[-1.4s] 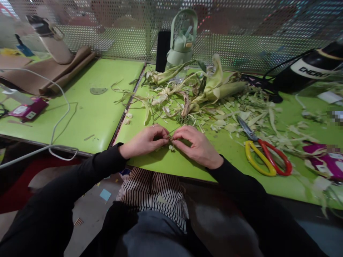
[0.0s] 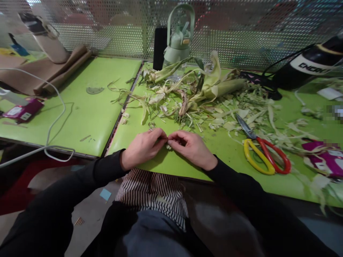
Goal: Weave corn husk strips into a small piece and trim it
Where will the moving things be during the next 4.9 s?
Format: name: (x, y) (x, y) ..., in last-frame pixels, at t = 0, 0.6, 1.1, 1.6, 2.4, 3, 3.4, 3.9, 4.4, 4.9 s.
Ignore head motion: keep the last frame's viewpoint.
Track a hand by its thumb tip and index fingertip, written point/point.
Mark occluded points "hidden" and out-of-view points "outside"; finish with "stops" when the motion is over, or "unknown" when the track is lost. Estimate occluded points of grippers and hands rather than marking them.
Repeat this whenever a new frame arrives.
small woven corn husk piece: (168, 143) (168, 144) (166, 140) (178, 145) (172, 139) (175, 136) (175, 136) (175, 133) (175, 133) (178, 131)
left hand: (163, 139)/(163, 139) (166, 142)/(164, 143) (160, 140)/(160, 145) (176, 133)/(172, 139) (171, 125)/(168, 129) (172, 136)/(171, 135) (175, 132)/(171, 135) (176, 130)/(170, 131) (176, 130)/(172, 130) (167, 131)/(172, 132)
right hand: (167, 141)/(168, 143) (168, 141)/(168, 142) (179, 135)/(179, 139) (190, 124)/(189, 131) (186, 134)/(184, 139) (175, 135)/(179, 138) (176, 138)/(177, 135) (178, 128)/(178, 132) (177, 131)/(177, 133) (177, 129)/(173, 127)

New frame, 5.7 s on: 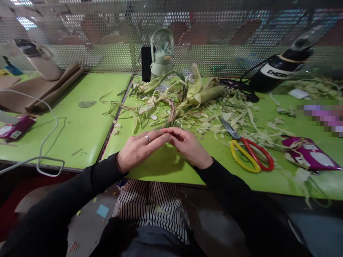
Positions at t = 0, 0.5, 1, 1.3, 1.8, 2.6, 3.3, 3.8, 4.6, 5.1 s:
small woven corn husk piece: (165, 141) (164, 143) (160, 138) (160, 136) (172, 131) (173, 130) (168, 121) (173, 119) (171, 120) (171, 122)
scissors with red and yellow handles: (242, 143) (242, 143) (242, 143) (242, 143) (242, 143) (241, 144) (253, 134) (208, 156) (208, 154) (201, 156)
left hand: (156, 140)/(168, 136) (160, 138)/(163, 139) (153, 133)/(152, 135) (156, 126)/(155, 128) (171, 143)/(176, 121) (178, 127)/(173, 127) (163, 109)/(158, 116) (172, 111)/(165, 117) (171, 118)/(165, 123) (170, 124)/(167, 130)
right hand: (163, 137)/(162, 138) (162, 140)/(165, 141) (164, 148)/(167, 151) (165, 138)/(167, 140) (174, 128)/(177, 131) (241, 153)/(242, 149) (248, 141)/(248, 142) (215, 158)/(201, 170) (197, 171)/(206, 152) (188, 170)/(196, 159)

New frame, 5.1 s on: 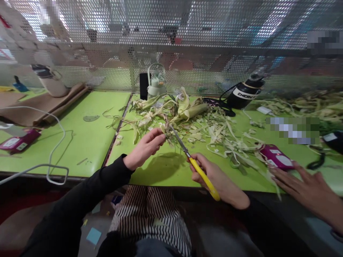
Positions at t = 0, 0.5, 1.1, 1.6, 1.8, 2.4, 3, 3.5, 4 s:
small woven corn husk piece: (167, 133) (166, 135) (166, 136) (164, 136) (163, 134) (158, 139) (163, 137) (161, 134) (159, 137)
scissors with red and yellow handles: (192, 161) (189, 162) (189, 162) (188, 162) (186, 161) (193, 161) (184, 166) (187, 173) (184, 178)
left hand: (166, 135)/(163, 139) (163, 136)/(159, 140) (163, 137)/(160, 141) (163, 136)/(161, 141) (163, 136)/(160, 141) (158, 134)/(156, 135) (165, 137)/(162, 131) (163, 136)/(160, 130) (161, 138)/(160, 131)
right hand: (182, 173)/(188, 164) (178, 171)/(186, 168) (180, 170)/(188, 170) (180, 170)/(188, 170) (180, 169)/(187, 170) (187, 167)/(191, 165) (188, 174)/(182, 172) (194, 190)/(182, 177) (197, 193)/(182, 187)

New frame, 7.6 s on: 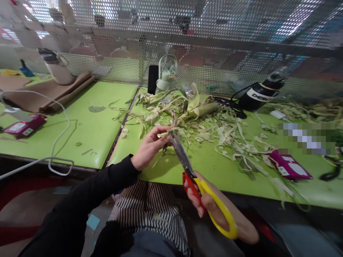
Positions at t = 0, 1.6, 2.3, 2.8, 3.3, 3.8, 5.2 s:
small woven corn husk piece: (168, 135) (169, 133) (167, 131) (168, 141) (170, 142) (169, 133) (172, 135)
scissors with red and yellow handles: (195, 181) (203, 175) (201, 173) (191, 183) (196, 186) (207, 174) (208, 165)
left hand: (173, 135)/(171, 130) (169, 131)/(166, 126) (168, 129)/(163, 125) (173, 138)/(173, 132) (177, 141)/(176, 135) (169, 130)/(167, 126) (171, 133)/(168, 129)
right hand: (204, 194)/(187, 187) (209, 188)/(193, 182) (207, 192)/(189, 177) (215, 211)/(185, 191) (198, 212)/(192, 194) (198, 185)/(202, 183) (202, 168)/(201, 173)

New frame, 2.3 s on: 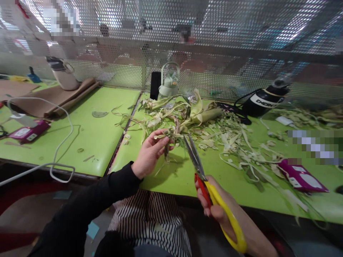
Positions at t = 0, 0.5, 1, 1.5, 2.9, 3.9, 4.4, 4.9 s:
small woven corn husk piece: (169, 138) (171, 149) (173, 151) (171, 140) (174, 142) (182, 148) (176, 144) (173, 144)
scissors with red and yellow handles: (206, 184) (196, 196) (201, 199) (212, 185) (213, 175) (236, 169) (217, 159) (219, 162)
left hand: (171, 137)/(165, 132) (176, 147)/(175, 140) (180, 150)/(178, 143) (172, 138)/(169, 133) (174, 141)/(170, 136) (189, 152)/(183, 146) (178, 140)/(175, 135) (174, 139)/(171, 134)
right hand: (212, 207)/(193, 187) (223, 230)/(188, 203) (204, 229)/(196, 206) (202, 196)/(207, 194) (206, 178)/(205, 183) (187, 139)/(187, 147) (220, 156)/(219, 155) (173, 147)/(171, 147)

